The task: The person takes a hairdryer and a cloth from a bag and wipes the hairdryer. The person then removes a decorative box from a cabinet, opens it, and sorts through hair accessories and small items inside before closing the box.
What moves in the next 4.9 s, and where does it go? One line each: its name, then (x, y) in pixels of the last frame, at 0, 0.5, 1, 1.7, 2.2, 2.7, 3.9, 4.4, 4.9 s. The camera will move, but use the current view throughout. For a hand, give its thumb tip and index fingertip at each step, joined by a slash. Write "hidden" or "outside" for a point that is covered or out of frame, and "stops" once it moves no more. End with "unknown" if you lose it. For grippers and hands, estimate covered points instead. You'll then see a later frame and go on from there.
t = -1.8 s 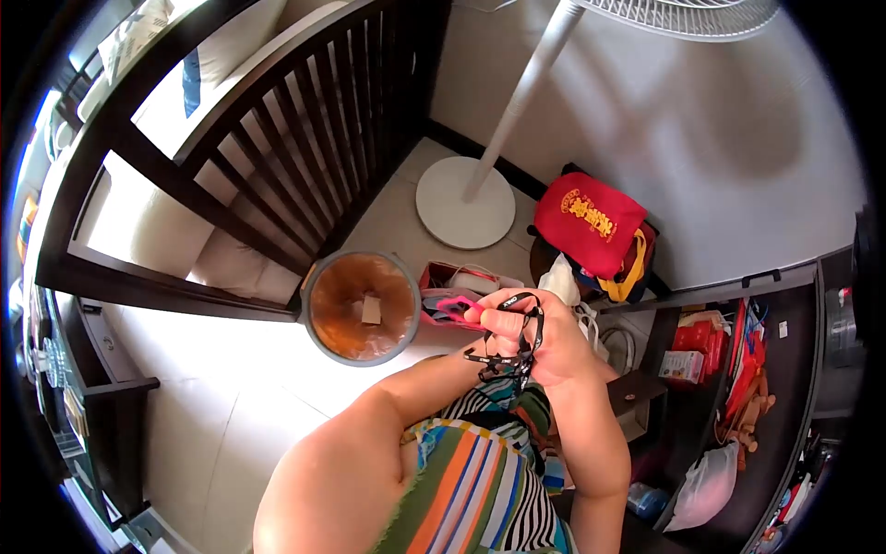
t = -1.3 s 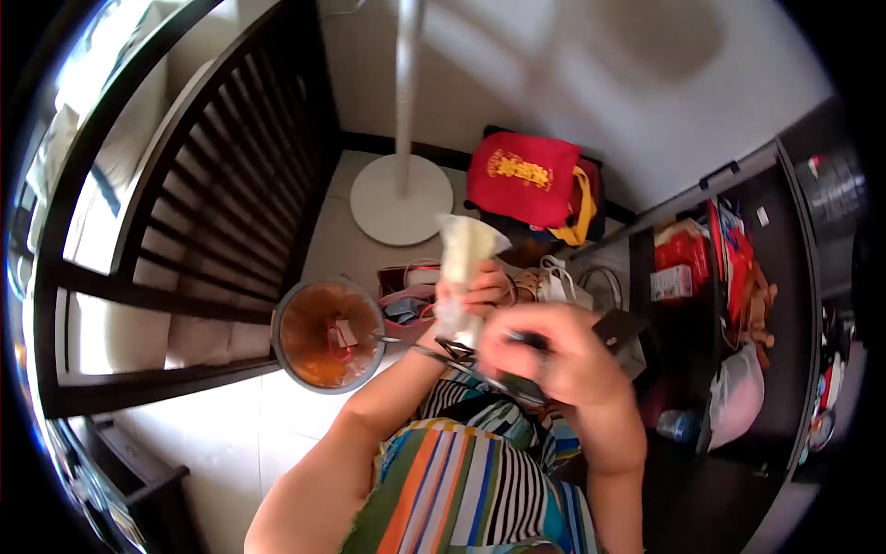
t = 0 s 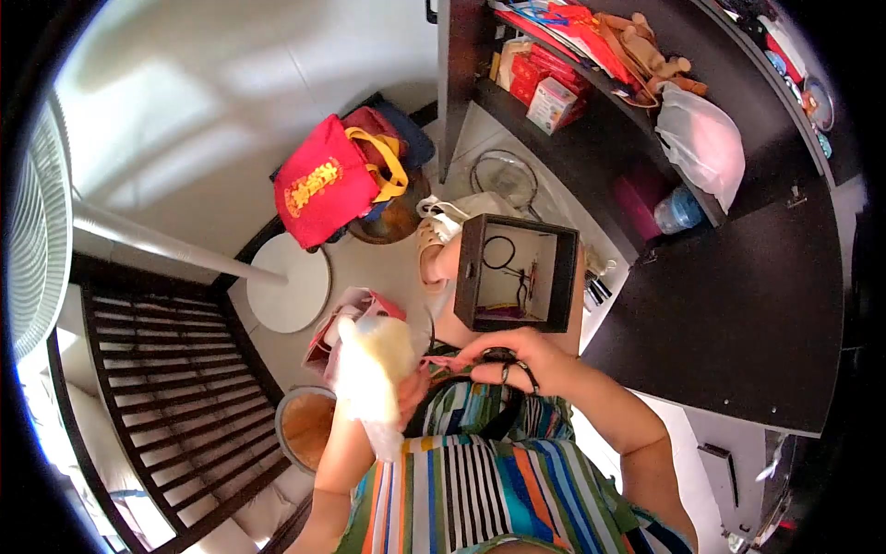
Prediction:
cream cloth in plastic bag: (374, 374) (341, 346) (412, 337) (410, 373) (340, 329) (358, 328) (345, 343) (347, 335) (342, 331)
tangled black cord: (509, 371) (496, 343) (545, 329) (504, 374) (655, 355) (586, 279) (425, 304) (304, 436) (515, 376)
black hair tie: (498, 252) (496, 285) (492, 331) (434, 316) (393, 305) (404, 299) hidden hidden hidden
left hand: (359, 351)/(387, 374) (328, 315)/(381, 323) (432, 328)/(477, 312) (385, 342)/(448, 356) (334, 356)/(356, 323) (353, 361)/(384, 315) (345, 361)/(364, 324) (363, 354)/(369, 337) (339, 340)/(353, 307)
right hand: (471, 372)/(461, 362) (507, 278)/(500, 267) (527, 322)/(522, 316) (485, 381)/(487, 366) (641, 333)/(651, 328) (527, 300)/(527, 298) (363, 315)/(375, 306) (278, 452)/(275, 447) (511, 390)/(494, 378)

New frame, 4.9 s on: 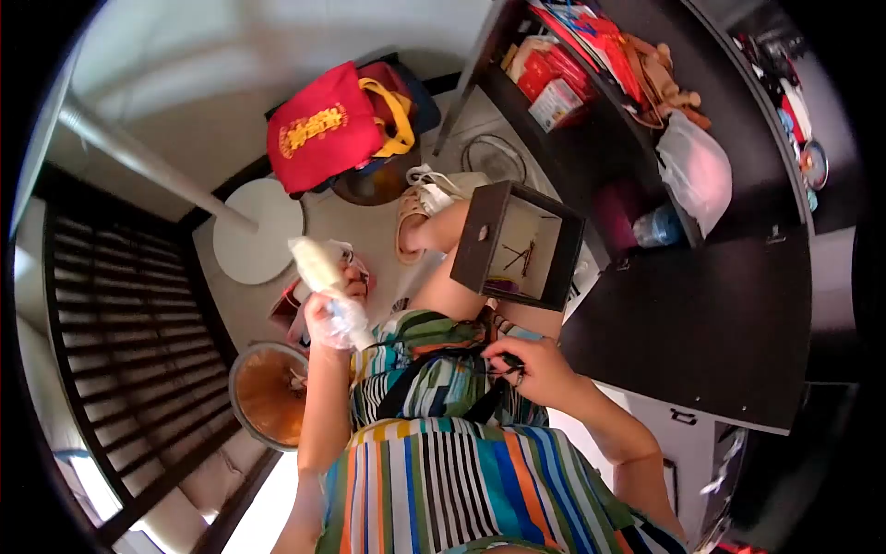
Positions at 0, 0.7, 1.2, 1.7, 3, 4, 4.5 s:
cream cloth in plastic bag: (327, 288) (359, 250) (370, 255) (368, 257) (363, 269) (376, 269) (372, 268)
tangled black cord: (504, 357) (529, 349) stops
black hair tie: hidden (363, 264) (379, 270) (374, 273) (386, 282) stops
purple hair clip: (501, 287) (486, 279) (523, 271) (584, 238) hidden hidden hidden
left hand: (324, 297)/(342, 263) (357, 260)/(377, 230) (367, 268)/(393, 240) (366, 270)/(393, 239) (358, 284)/(387, 254) (369, 285)/(403, 249) (367, 283)/(398, 251)
right hand: (505, 370)/(490, 355) (521, 289)/(518, 288) (546, 274)/(559, 271) (601, 229)/(606, 225) (526, 262)/(528, 259) (530, 252)/(530, 252) (535, 258)/(536, 258)

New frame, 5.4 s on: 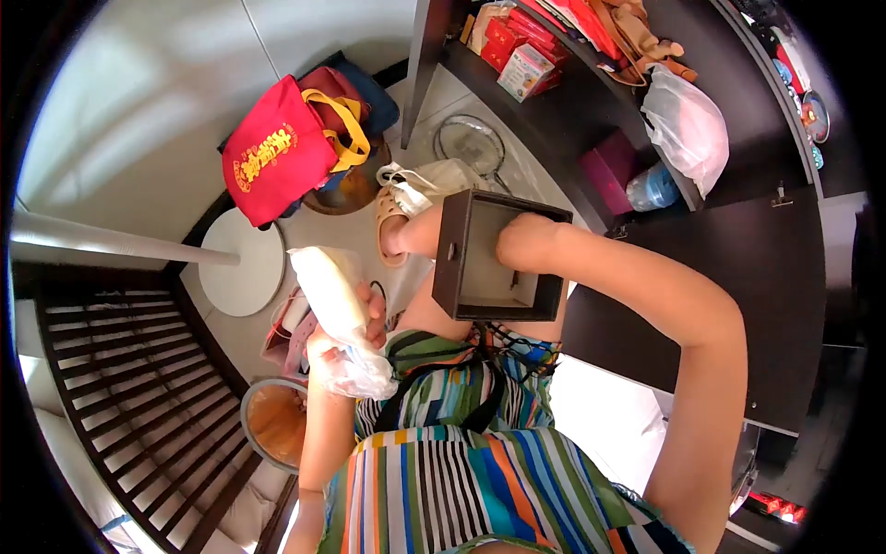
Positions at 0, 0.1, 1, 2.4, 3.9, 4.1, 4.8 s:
cream cloth in plastic bag: (338, 316) (337, 319) (343, 322) (321, 304) (328, 316) (318, 321) (332, 311)
tangled black cord: (523, 349) (523, 349) (523, 349) (501, 337) (580, 159) (563, 188) (654, 188)
black hair tie: (377, 301) (375, 300) (389, 326) (465, 273) stops
left hand: (335, 337)/(363, 293) (334, 337)/(362, 293) (366, 318)/(358, 344) (320, 326)/(348, 273) (326, 338)/(357, 287) (315, 342)/(345, 293) (331, 326)/(356, 284)
right hand: (523, 257)/(523, 256) (522, 261)/(521, 260) (524, 261)/(518, 239) (514, 357)/(506, 349) (705, 439)/(706, 402) unknown

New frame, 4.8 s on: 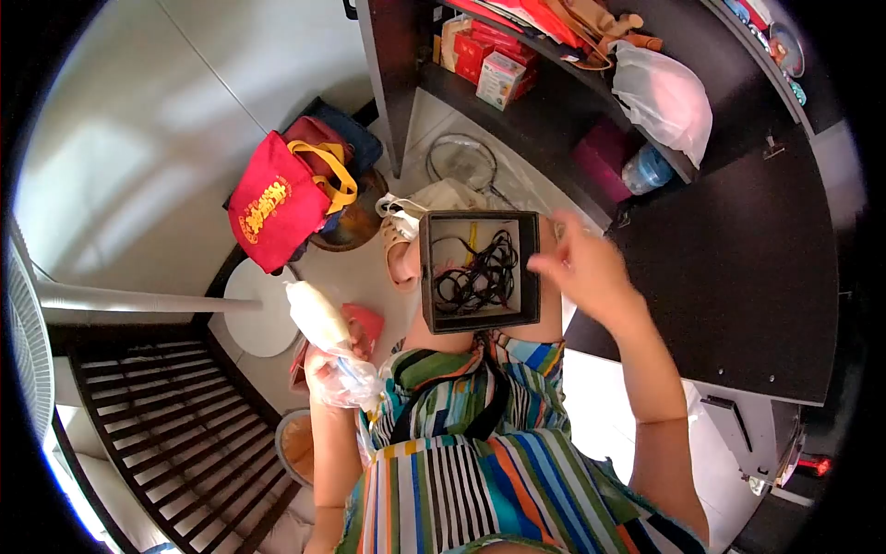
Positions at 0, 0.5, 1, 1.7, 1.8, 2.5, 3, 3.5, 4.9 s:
dark square box: (480, 271) (514, 189) (499, 191) (513, 184) (509, 199) (429, 187) (415, 191) (432, 173) (518, 172)
carved wooden lid: hidden hidden hidden hidden hidden hidden (498, 79) (440, 181) (524, 170)
cream cloth in plastic bag: (330, 339) (331, 325) (354, 292) (367, 234) (386, 224) (326, 239) (333, 226) (357, 219) (439, 207)
left hand: (329, 353)/(349, 314) (331, 339)/(349, 297) (355, 310)/(373, 270) (405, 258)/(401, 217) (426, 252)/(408, 204) (379, 250)/(370, 209) (384, 224)/(363, 193) (402, 213)/(404, 187) (469, 212)/(450, 186)
right hand: (530, 273)/(546, 231) (571, 195)/(575, 203) (569, 206)/(562, 202) (585, 184)/(570, 159) (576, 192)/(573, 173) (550, 178)/(536, 180) (552, 119)/(557, 87) (489, 231)/(469, 219) (562, 204)/(569, 181)

